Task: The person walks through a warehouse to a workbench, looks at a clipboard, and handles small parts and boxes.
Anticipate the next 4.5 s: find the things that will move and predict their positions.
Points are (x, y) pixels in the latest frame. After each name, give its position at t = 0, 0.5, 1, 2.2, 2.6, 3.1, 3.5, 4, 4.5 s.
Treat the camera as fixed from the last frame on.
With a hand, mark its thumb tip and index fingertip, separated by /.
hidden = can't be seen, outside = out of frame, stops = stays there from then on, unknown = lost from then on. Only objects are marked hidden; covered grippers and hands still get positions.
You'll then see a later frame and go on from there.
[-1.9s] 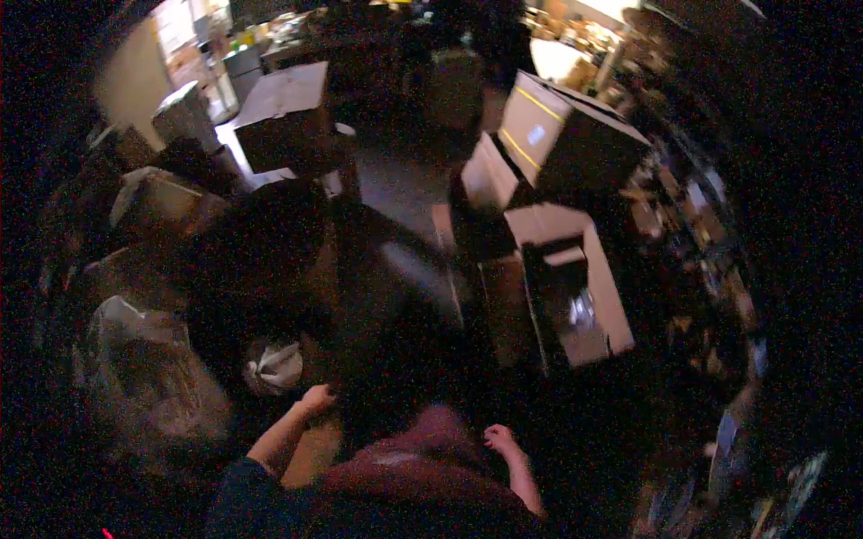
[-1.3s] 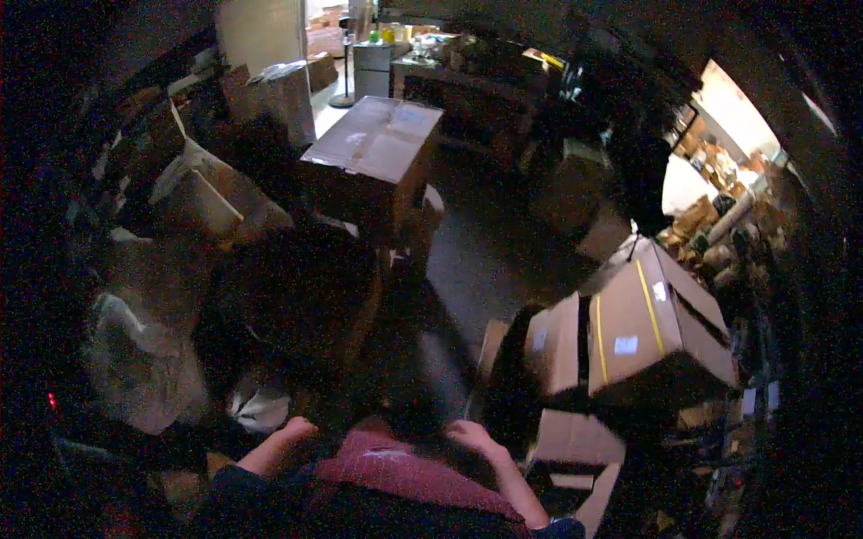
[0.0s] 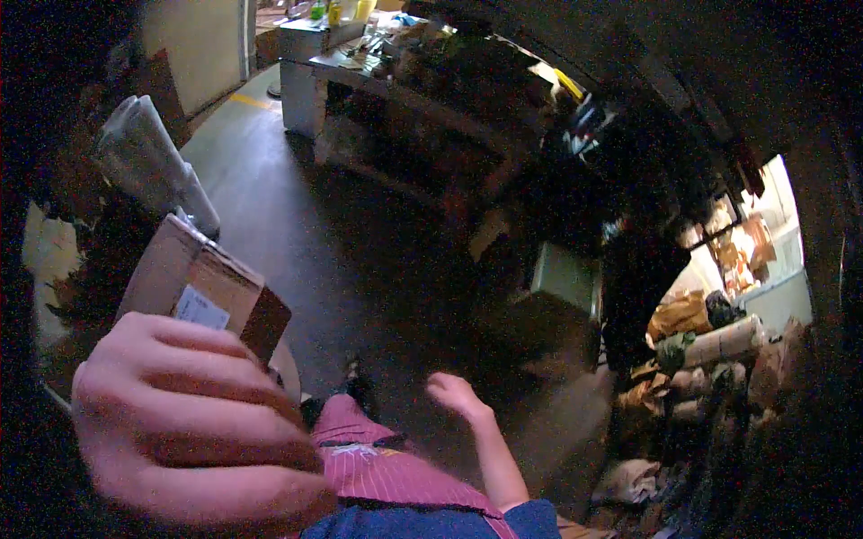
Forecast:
left hand: outside/(322, 508) (331, 78)/(341, 76) (310, 45)/(322, 40) (233, 53)/(238, 53) (223, 56)/(224, 59) (244, 31)/(245, 32) (266, 34)/(265, 37) (273, 34)/(271, 37) (318, 8)/(317, 10)
right hand: (430, 388)/(433, 382) (412, 285)/(413, 285) (380, 171)/(382, 174) (251, 69)/(254, 71) (253, 58)/(255, 60) (277, 60)/(278, 64) (293, 48)/(293, 50) (324, 23)/(325, 25) (339, 23)/(339, 26)

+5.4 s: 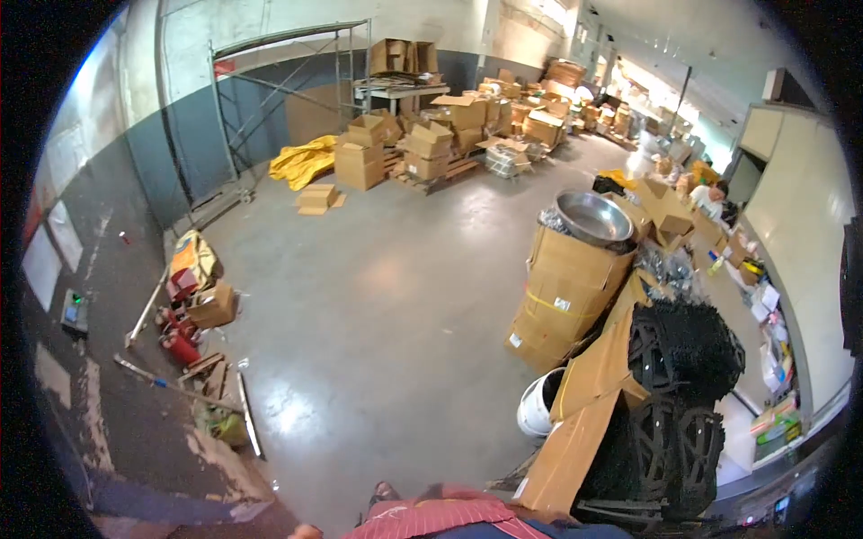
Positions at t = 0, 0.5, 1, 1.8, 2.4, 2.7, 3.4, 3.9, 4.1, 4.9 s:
left hand: (325, 524)/(322, 524) (332, 383)/(333, 386) (375, 301)/(374, 306) (448, 206)/(448, 208) (474, 190)/(471, 193) (483, 178)/(481, 180) (564, 193)/(562, 196) (622, 193)/(623, 197) (643, 198)/(644, 202) (685, 221)/(686, 224)
right hand: (500, 488)/(501, 489) (468, 413)/(469, 417) (475, 313)/(473, 316) (512, 263)/(511, 265) (538, 228)/(537, 230) (543, 222)/(542, 224) (589, 228)/(587, 231) (633, 200)/(633, 203) (663, 173)/(665, 173) (712, 186)/(711, 185)

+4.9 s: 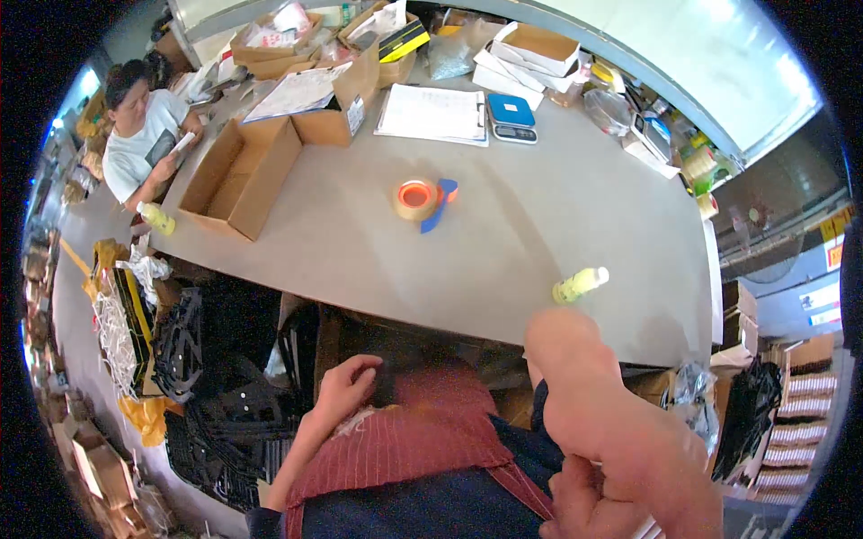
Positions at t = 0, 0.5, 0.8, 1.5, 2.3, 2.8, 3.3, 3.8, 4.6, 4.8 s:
tape roll in orange and blue dispenser: (421, 201) (421, 201) (421, 201) (524, 181) (574, 171) stops
blue clipboard with handwritten sheets: (431, 115) (431, 115) (431, 115) (431, 115) (448, 118) (443, 149) (436, 173) (442, 174) (435, 186) (435, 185)
left hand: (372, 370)/(377, 360) (377, 306)/(380, 299) (342, 298)/(344, 290) (336, 206)/(334, 200) (340, 204)/(333, 190) (339, 204)/(333, 190) (345, 204)/(335, 189) (400, 241)/(390, 202) (397, 244)/(379, 219) (393, 238)/(379, 214)
right hand: (574, 500)/(552, 509) (705, 441)/(683, 463) (416, 246)/(423, 238) (525, 205)/(525, 184) (431, 103)/(449, 91) (411, 144)/(415, 129) (438, 196)/(450, 167) (450, 247)/(477, 212) (450, 250)/(476, 225) (449, 249)/(476, 225)

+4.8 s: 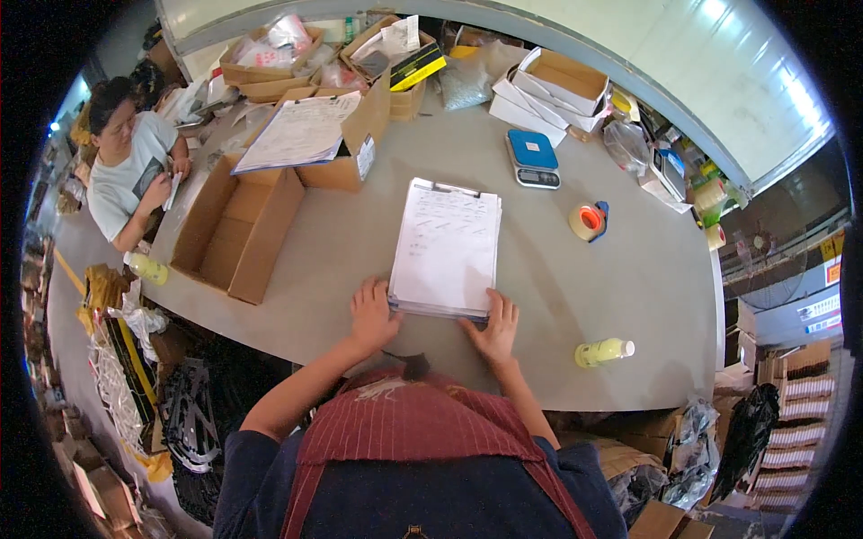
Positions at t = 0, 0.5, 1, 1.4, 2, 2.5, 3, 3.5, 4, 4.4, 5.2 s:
blue clipboard with handwritten sheets: (446, 248) (445, 248) (445, 248) (445, 248) (445, 248) (446, 249) (446, 247) (435, 243) (390, 187) (377, 206) (293, 275)
white clipboard with papers: hidden hidden hidden hidden hidden hidden hidden (501, 259) (501, 259) (501, 259) (454, 255)
left hand: (404, 309)/(387, 284) (337, 537)/outside (320, 528)/outside (288, 485)/outside (402, 510)/(463, 504) (401, 298)/(402, 287) (397, 292)/(393, 284) (385, 261)/(388, 269) (315, 215)/(332, 217) (302, 234)/(319, 232) (212, 340)/(229, 321)
right hand: (464, 318)/(492, 292) (467, 316)/(492, 292) (467, 315)/(494, 290) (465, 316)/(496, 291) (466, 316)/(496, 291) (465, 315)/(498, 292) (463, 316)/(492, 288) (466, 318)/(478, 290) (484, 315)/(493, 298) (496, 282)/(500, 270) (463, 183)/(463, 198)

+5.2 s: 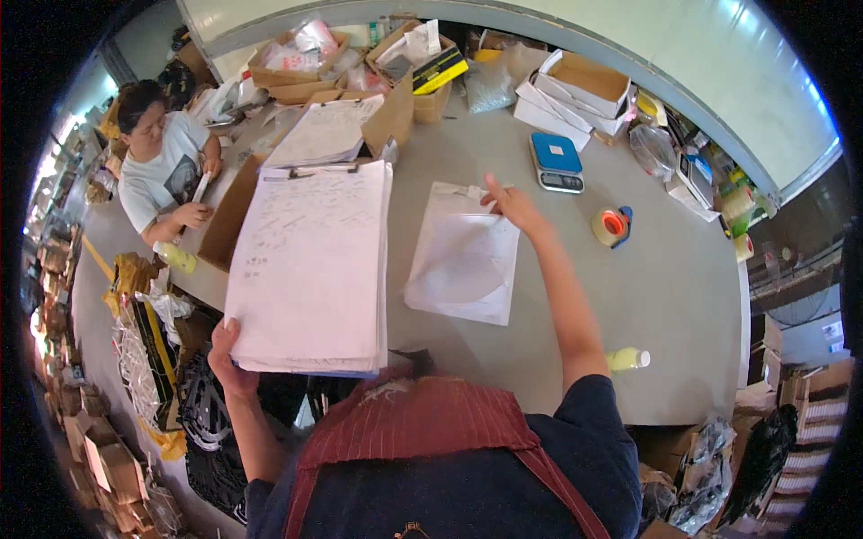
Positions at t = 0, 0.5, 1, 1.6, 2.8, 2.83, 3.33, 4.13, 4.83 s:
blue clipboard with handwritten sheets: (311, 265) (374, 232) (382, 211) (450, 257) (458, 211) stops
white clipboard with papers: (464, 252) (482, 259) (513, 233) stops
left hand: (230, 321)/(249, 305) (281, 264)/(295, 253) (268, 251)/(293, 236) (356, 259)/(367, 257) (431, 282)/(418, 251) (430, 288)/(422, 258) (446, 318)/(453, 295) (462, 302)/(467, 278) (464, 299)/(469, 275)
right hand: (486, 184)/(487, 200) (490, 324)/(483, 302) (492, 326)/(484, 306) (494, 326)/(486, 306) (503, 293)/(522, 261) (506, 298)/(526, 263) (613, 350)/(616, 345) (534, 367)/(535, 362) (526, 368)/(531, 356)

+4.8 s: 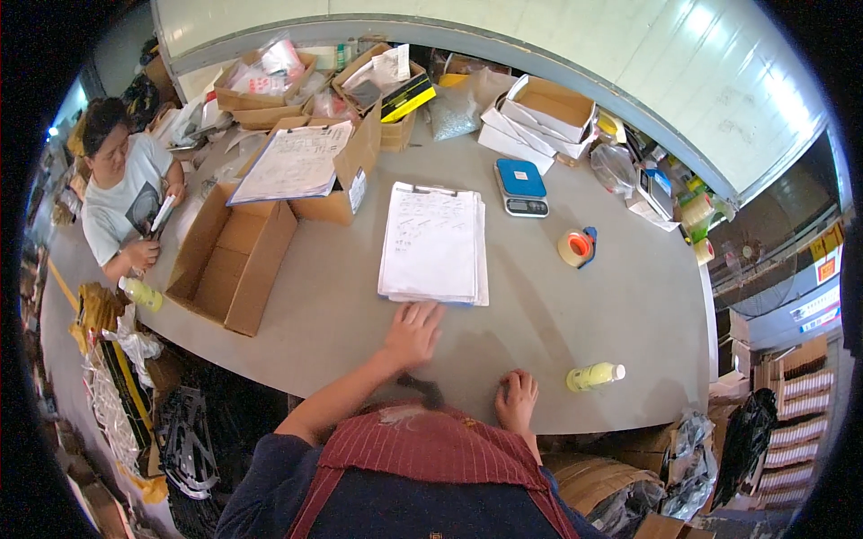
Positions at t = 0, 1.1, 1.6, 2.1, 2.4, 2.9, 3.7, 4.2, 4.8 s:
small clear plastic bag: hidden hidden hidden hidden (416, 124) (434, 232) (424, 358) (412, 362) (410, 363)
left hand: (438, 331)/(441, 306) (381, 325)/(371, 300) (377, 293)/(374, 269) (431, 156)/(425, 147) (424, 130)/(421, 130) (439, 215)/(445, 221) (418, 337)/(421, 342) (404, 343)/(407, 344) (412, 340)/(404, 344)
right hand: (503, 391)/(507, 379) (471, 339)/(468, 334) (480, 248)/(487, 232) (482, 234)/(490, 218) (482, 234)/(491, 218) (486, 230)/(496, 215) (439, 353)/(435, 347) (423, 361)/(419, 353) (424, 364)/(415, 360)

